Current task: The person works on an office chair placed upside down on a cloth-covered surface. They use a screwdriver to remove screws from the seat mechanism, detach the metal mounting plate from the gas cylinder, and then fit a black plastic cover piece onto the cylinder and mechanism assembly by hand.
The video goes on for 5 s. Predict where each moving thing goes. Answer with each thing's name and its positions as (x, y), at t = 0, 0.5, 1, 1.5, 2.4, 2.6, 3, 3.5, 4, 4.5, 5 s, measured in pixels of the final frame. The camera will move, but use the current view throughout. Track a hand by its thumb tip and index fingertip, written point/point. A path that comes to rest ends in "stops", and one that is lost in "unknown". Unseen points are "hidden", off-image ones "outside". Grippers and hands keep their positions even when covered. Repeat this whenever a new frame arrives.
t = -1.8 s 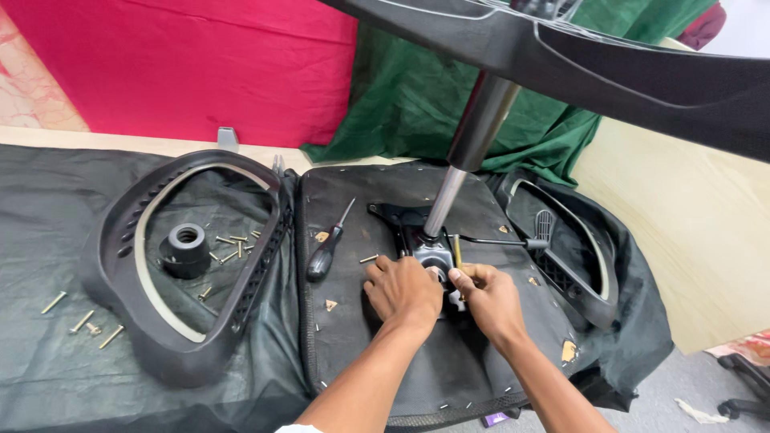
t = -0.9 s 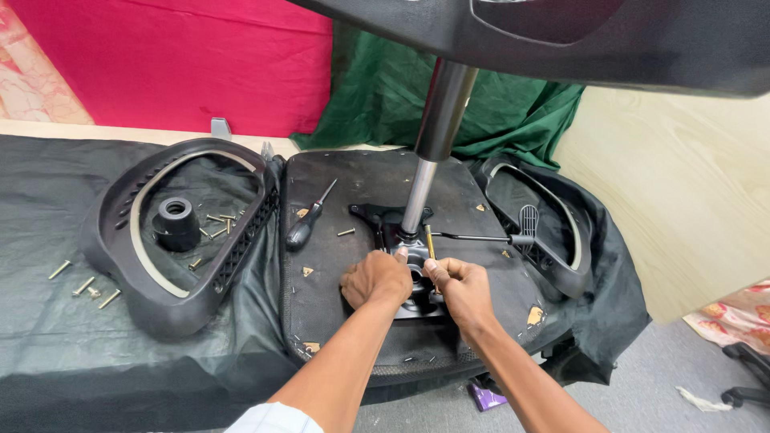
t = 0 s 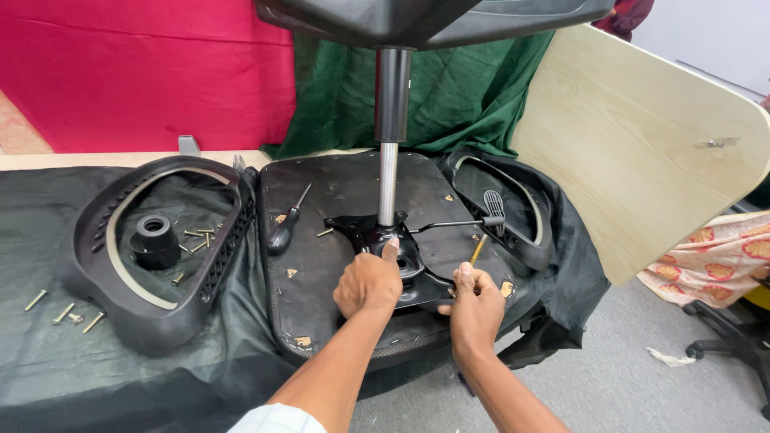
chair base with gas cylinder and mounting plate: (391, 132) (392, 138) (392, 140) (395, 140) (394, 142) (392, 142) (395, 142) (405, 153) (400, 161) (396, 151) (389, 141)
long brass bolt: (476, 253) (499, 314) (441, 341) (446, 354) (446, 339) (441, 316) (432, 272) (447, 281) (436, 285) (428, 269) (418, 247)
left hand: (394, 240)/(375, 272) (403, 247)/(392, 284) (409, 251)/(389, 278) (412, 250)/(391, 279) (411, 249)/(387, 278) (411, 250)/(386, 278) (412, 251)/(388, 278) (421, 266)/(406, 304) (421, 281)/(395, 311) (415, 266)/(379, 284) (407, 250)/(386, 268)
right hand: (465, 265)/(451, 277) (480, 301)/(472, 309) (420, 328)/(413, 324) (422, 337)/(414, 332) (423, 317)/(417, 311) (420, 303)/(418, 297) (424, 300)/(423, 295) (506, 275)/(453, 272) (456, 300)/(439, 300) (442, 295)/(425, 288) (433, 271)/(418, 261)

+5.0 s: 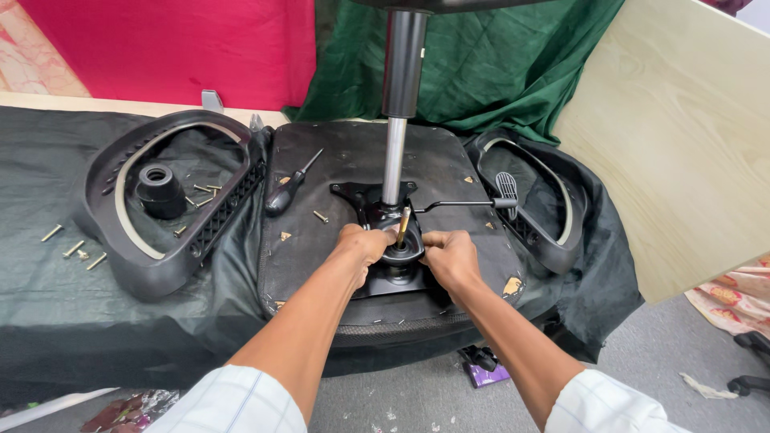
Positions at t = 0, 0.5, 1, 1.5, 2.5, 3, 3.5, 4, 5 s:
chair base with gas cylinder and mounting plate: (399, 109) (396, 111) (408, 112) (416, 97) (425, 99) (425, 110) (419, 114) (420, 115) (431, 117)
long brass bolt: (403, 226) (403, 226) (403, 226) (403, 226) (403, 226) (409, 229) (399, 228) (408, 234) (412, 239)
left hand: (402, 229)/(380, 245) (398, 234)/(377, 246) (407, 243)/(394, 247) (404, 228)/(385, 228) (407, 224)/(376, 227) (406, 250)/(412, 228) (413, 243)/(410, 234) (412, 252)/(409, 238) (415, 259)/(412, 243)
right hand: (428, 256)/(415, 244) (432, 218)/(423, 200) (378, 113)/(391, 131) (380, 103)/(396, 114) (390, 95)/(405, 111) (393, 113)/(406, 123) (446, 241)/(442, 237) (420, 245)/(425, 244) (414, 70)/(434, 51)

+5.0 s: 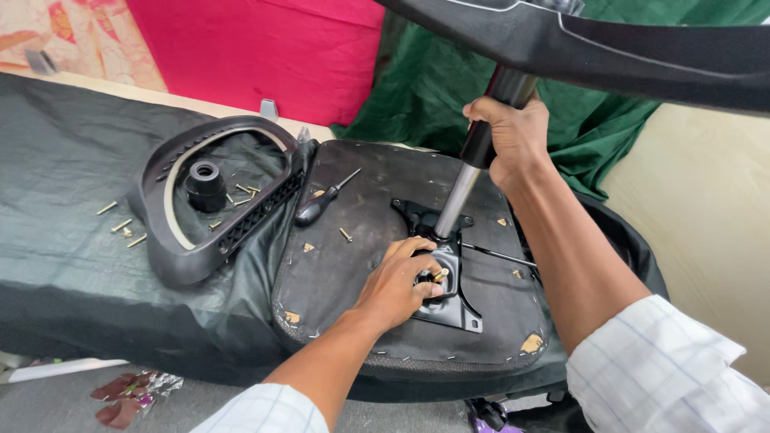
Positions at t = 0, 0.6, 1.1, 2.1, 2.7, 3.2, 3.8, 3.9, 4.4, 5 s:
chair base with gas cylinder and mounting plate: (478, 155) (466, 146) stops
long brass bolt: (439, 275) (433, 252) (434, 251) (438, 253) (440, 245) stops
left hand: (437, 294)/(437, 277) (434, 276)/(430, 263) (437, 273)/(431, 260) (436, 276)/(428, 235) (436, 278)/(426, 231) (436, 277)/(426, 230) (436, 279)/(428, 231) (437, 278)/(428, 230) (437, 279)/(427, 231) (437, 276)/(430, 253)
right hand: (469, 109)/(492, 93) (457, 104)/(480, 81) (447, 198)/(444, 168) (445, 266)/(449, 250) (440, 253)/(439, 245) (439, 254)/(438, 245) (454, 246)/(447, 237) (451, 246)/(444, 237) (447, 244)/(444, 239) (440, 248)/(437, 243)

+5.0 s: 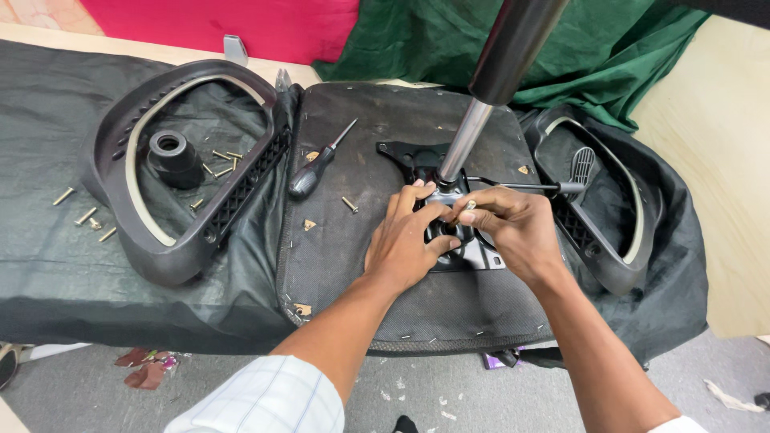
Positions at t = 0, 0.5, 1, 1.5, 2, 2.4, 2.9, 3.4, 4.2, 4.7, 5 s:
long brass bolt: (464, 212) (460, 219) (461, 222) (460, 223) (459, 222) (464, 224) (468, 216) (467, 224) stops
left hand: (457, 247)/(447, 220) (451, 234)/(452, 220) (448, 234)/(454, 221) (450, 234)/(451, 222) (445, 231)/(450, 222) (447, 232)/(452, 225) (451, 229)/(451, 219) (438, 240)/(452, 214) (444, 236)/(444, 228) stops
right hand: (461, 216)/(456, 210) (484, 212)/(475, 192) (439, 166)/(441, 138) (437, 169)/(447, 147) (470, 174)/(468, 169) (480, 210)/(458, 199) (462, 222)/(460, 217) (460, 225)/(459, 217) (446, 233)/(452, 224) (453, 225)/(455, 222) (451, 226)/(455, 223)

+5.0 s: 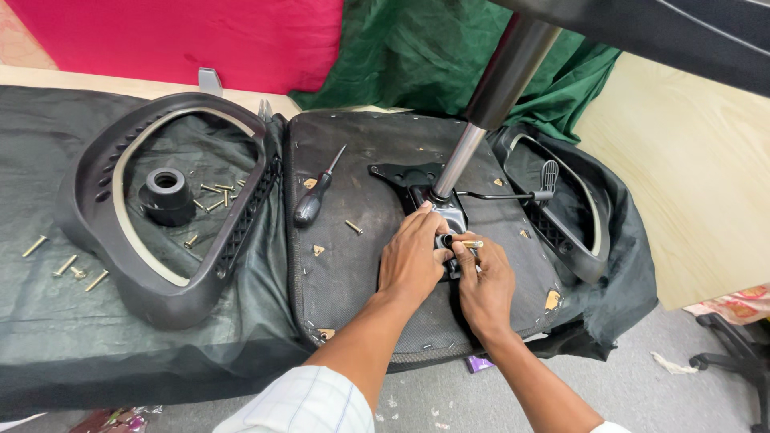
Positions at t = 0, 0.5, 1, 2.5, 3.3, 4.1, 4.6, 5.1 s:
wide black plastic tension knob: (168, 203) (168, 203) (165, 198) (208, 185) (356, 182) (392, 211) stops
black plastic spring cover: (166, 183) (166, 183) (164, 184) (209, 164) (363, 160) (401, 193) (438, 186) (459, 238)
left hand: (448, 252)/(440, 232) (196, 183)/(130, 170) (202, 194)/(139, 181) (234, 188)/(192, 162) (367, 194)/(345, 160) (412, 223)/(388, 189) (469, 195)/(425, 168) (450, 211)/(464, 246)
right hand: (457, 244)/(459, 241) (457, 244)/(460, 242) (457, 247)/(459, 245) (466, 248)/(467, 244) (462, 250)/(465, 247) (459, 252)/(462, 249) (461, 253)/(463, 249) (457, 262)/(464, 251)

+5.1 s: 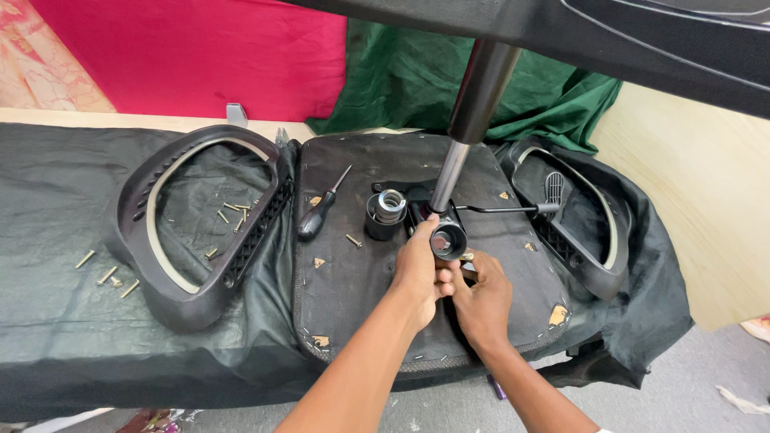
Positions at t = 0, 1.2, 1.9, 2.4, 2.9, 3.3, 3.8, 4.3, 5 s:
long brass bolt: (464, 256) (461, 254) (469, 259) (465, 257) (465, 254) (465, 249) (465, 242) (466, 236) hidden
black plastic spring cover: (446, 242) (462, 264) (469, 264) (454, 251) (454, 247) (450, 242) stops
metal coil spring: (390, 204) (390, 204) (390, 204) (390, 204) (400, 197) (400, 196) (480, 231) (499, 244) (491, 229)
left hand: (437, 216)/(451, 249) (447, 221)/(423, 232) (470, 263)/(469, 250) (446, 262)/(436, 234) (413, 206)/(383, 186) (413, 205)/(395, 185) (468, 246)/(472, 204) (466, 246)/(459, 222) (465, 243)/(461, 228)
right hand: (451, 267)/(458, 256) (448, 281)/(456, 253) (453, 268)/(462, 235) (447, 273)/(485, 229) (451, 254)/(460, 231) (455, 247)/(464, 227) (469, 229)/(490, 214) (498, 237)/(518, 233) (485, 224)/(508, 219)

